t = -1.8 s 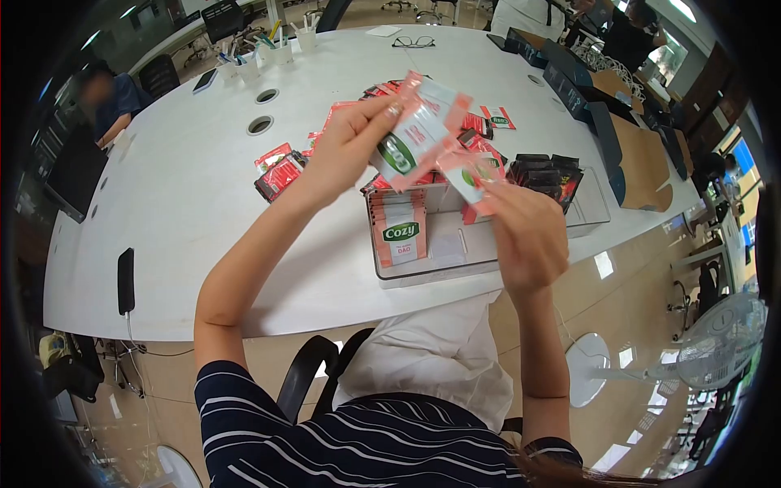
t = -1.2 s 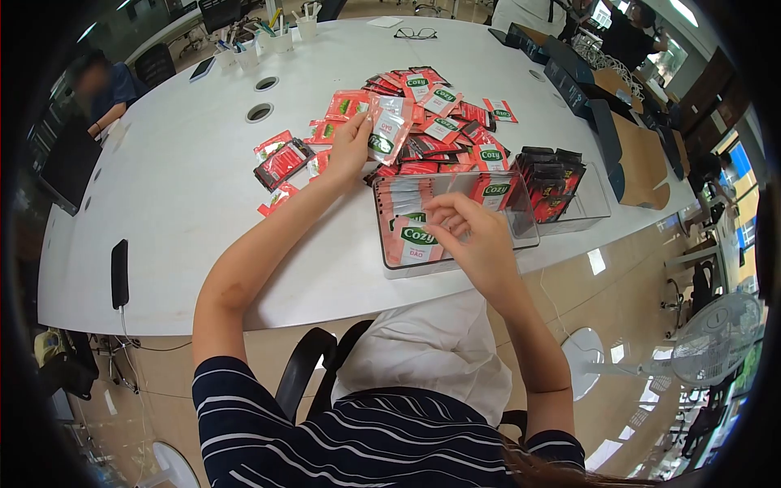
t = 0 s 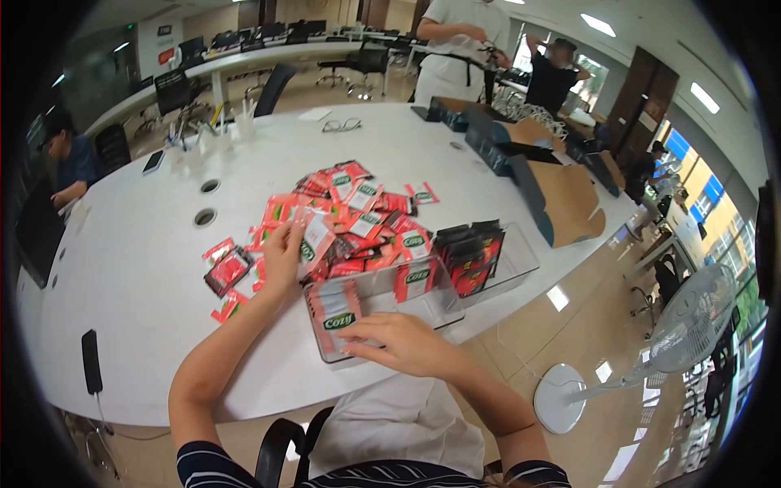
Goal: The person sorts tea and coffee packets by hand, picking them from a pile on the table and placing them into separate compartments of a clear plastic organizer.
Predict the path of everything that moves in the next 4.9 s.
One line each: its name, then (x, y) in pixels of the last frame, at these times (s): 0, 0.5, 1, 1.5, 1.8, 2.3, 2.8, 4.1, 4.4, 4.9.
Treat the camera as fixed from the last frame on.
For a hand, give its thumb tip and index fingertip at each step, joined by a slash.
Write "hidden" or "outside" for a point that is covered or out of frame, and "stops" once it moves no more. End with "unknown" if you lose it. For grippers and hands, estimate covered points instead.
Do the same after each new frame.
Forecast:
pink Cozy tea packet: (311, 244) (359, 291) (390, 278) (414, 263) (358, 315) (341, 338) (336, 329) hidden hidden hidden
pink Cozy tea packet: hidden hidden hidden (316, 195) (312, 230) (316, 229) (314, 227) (344, 336) stops
left hand: (302, 225)/(307, 227) (357, 280)/(354, 255) (369, 283)/(376, 263) (296, 201)/(305, 195) (297, 227)/(301, 225) (302, 231)/(306, 228) (303, 230)/(305, 223) (119, 316)/(123, 280) (248, 293)/(257, 267) (301, 287)/(311, 266)
right hand: (349, 351)/(347, 338) (377, 296)/(386, 247) (410, 284)/(418, 249) (420, 278)/(432, 253) (375, 318)/(376, 295) (358, 341)/(356, 333) (343, 365)/(340, 344) (360, 329)/(363, 310) (346, 378)/(339, 358) outside/(665, 441)

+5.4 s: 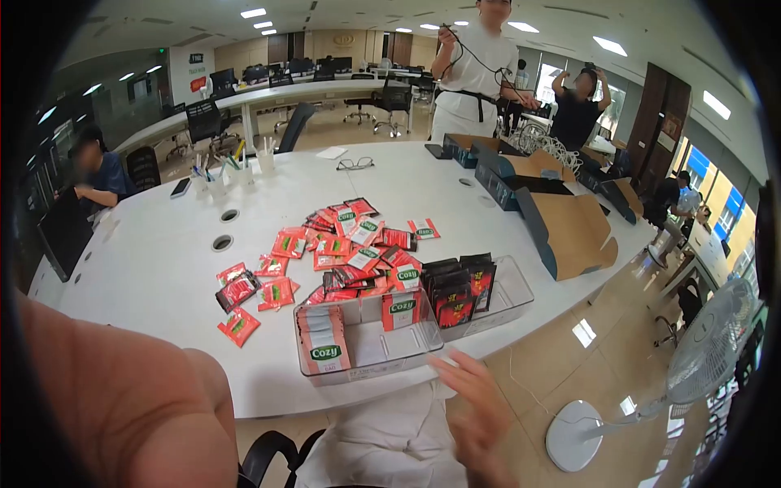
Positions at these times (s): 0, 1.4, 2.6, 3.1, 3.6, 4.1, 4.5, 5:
left hand: (295, 294)/(307, 280) (328, 251)/(336, 238) (359, 258)/(369, 242) (279, 234)/(283, 219) (295, 234)/(295, 224) (335, 261)/(350, 240) (337, 247)/(342, 233) (313, 222)/(323, 225)
right hand: (438, 416)/(442, 375) (370, 373)/(369, 354) stops

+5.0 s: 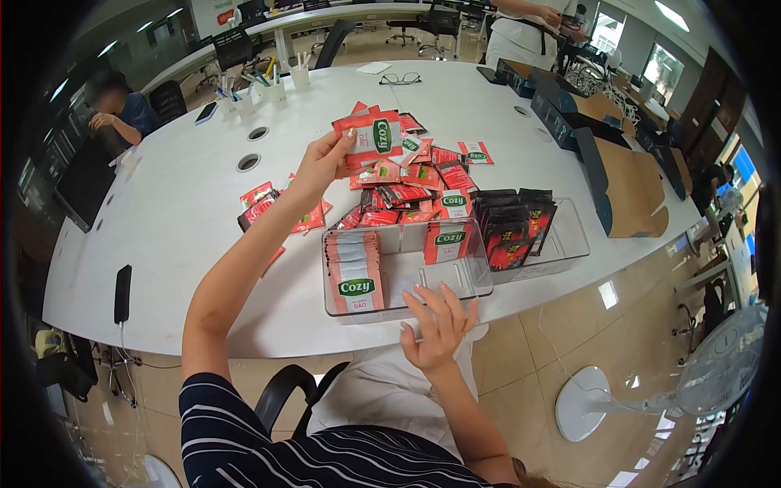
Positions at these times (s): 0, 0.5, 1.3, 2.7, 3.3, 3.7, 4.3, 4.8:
red Cozy tea packet: (370, 138) (426, 232) (436, 249) hidden hidden hidden hidden hidden
red Cozy tea packet: hidden (427, 185) (389, 178) (449, 258) (446, 248) (446, 248) hidden hidden
red Cozy tea packet: hidden hidden hidden (396, 188) (401, 188) (413, 193) (431, 248) (448, 256)
left hand: (350, 133)/(363, 137) (388, 221)/(403, 228) (357, 175)/(375, 173) (392, 208)/(383, 172) (390, 207)/(380, 163) (390, 209)/(385, 179) (409, 249)/(418, 227) (404, 240)/(412, 215)
right hand: (409, 318)/(410, 294) (438, 230)/(463, 215) (439, 252)/(442, 242) (460, 245)/(464, 239) (423, 276)/(436, 276) (427, 271)/(438, 265) (433, 253)/(444, 216) (457, 255)/(455, 232)

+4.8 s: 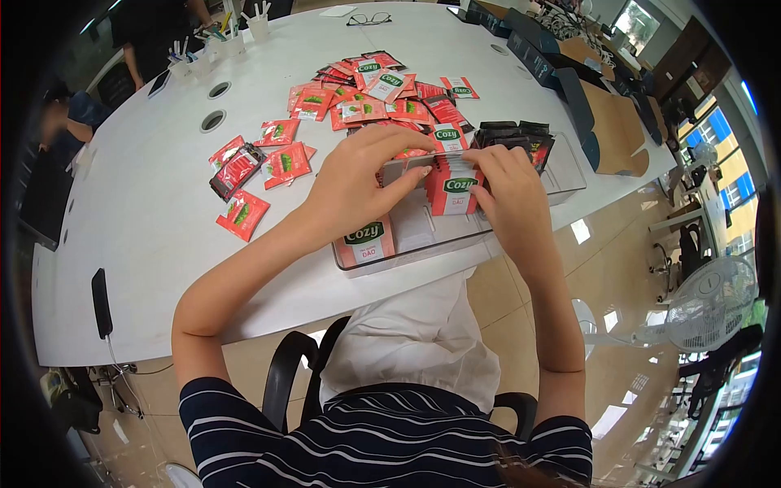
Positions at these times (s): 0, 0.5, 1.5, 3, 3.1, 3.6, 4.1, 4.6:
red Cozy tea packet: (456, 190) (455, 209) (459, 186) stops
red Cozy tea packet: (311, 102) (311, 102) (311, 102) (313, 95) (316, 93) (274, 110) hidden hidden
red Cozy tea packet: (287, 162) (287, 162) (287, 162) (287, 162) (287, 162) (287, 162) (286, 153) (295, 142)
red Cozy tea packet: (277, 132) (277, 132) (277, 132) (277, 132) (277, 132) (277, 132) (277, 132) (255, 107)
left hand: (423, 174)/(429, 146) (413, 173)/(418, 154) (410, 177)/(414, 157) (319, 112)/(312, 102) (320, 108)/(313, 102) (269, 122)/(282, 109) (285, 148)/(286, 127) (251, 107)/(257, 91)
right hand: (474, 187)/(473, 163) (433, 231)/(461, 239) (440, 223)/(460, 207) (417, 252)/(419, 237) stops

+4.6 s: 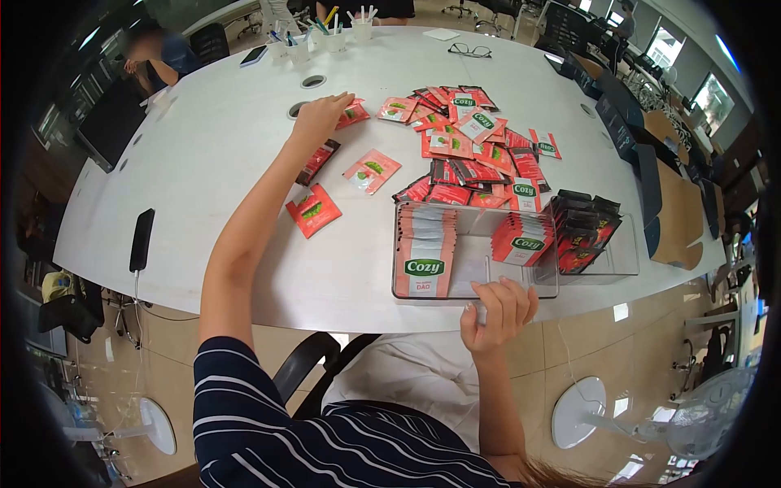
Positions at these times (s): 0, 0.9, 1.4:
red Cozy tea packet: (384, 161) (431, 149) (463, 216)
red Cozy tea packet: (350, 113) (468, 176) (541, 235)
left hand: (344, 110)/(353, 96) (455, 176)/(459, 139) (473, 239)/(479, 206)
right hand: (470, 301)/(475, 286) (496, 295)/(522, 271) (556, 246)/(561, 237)

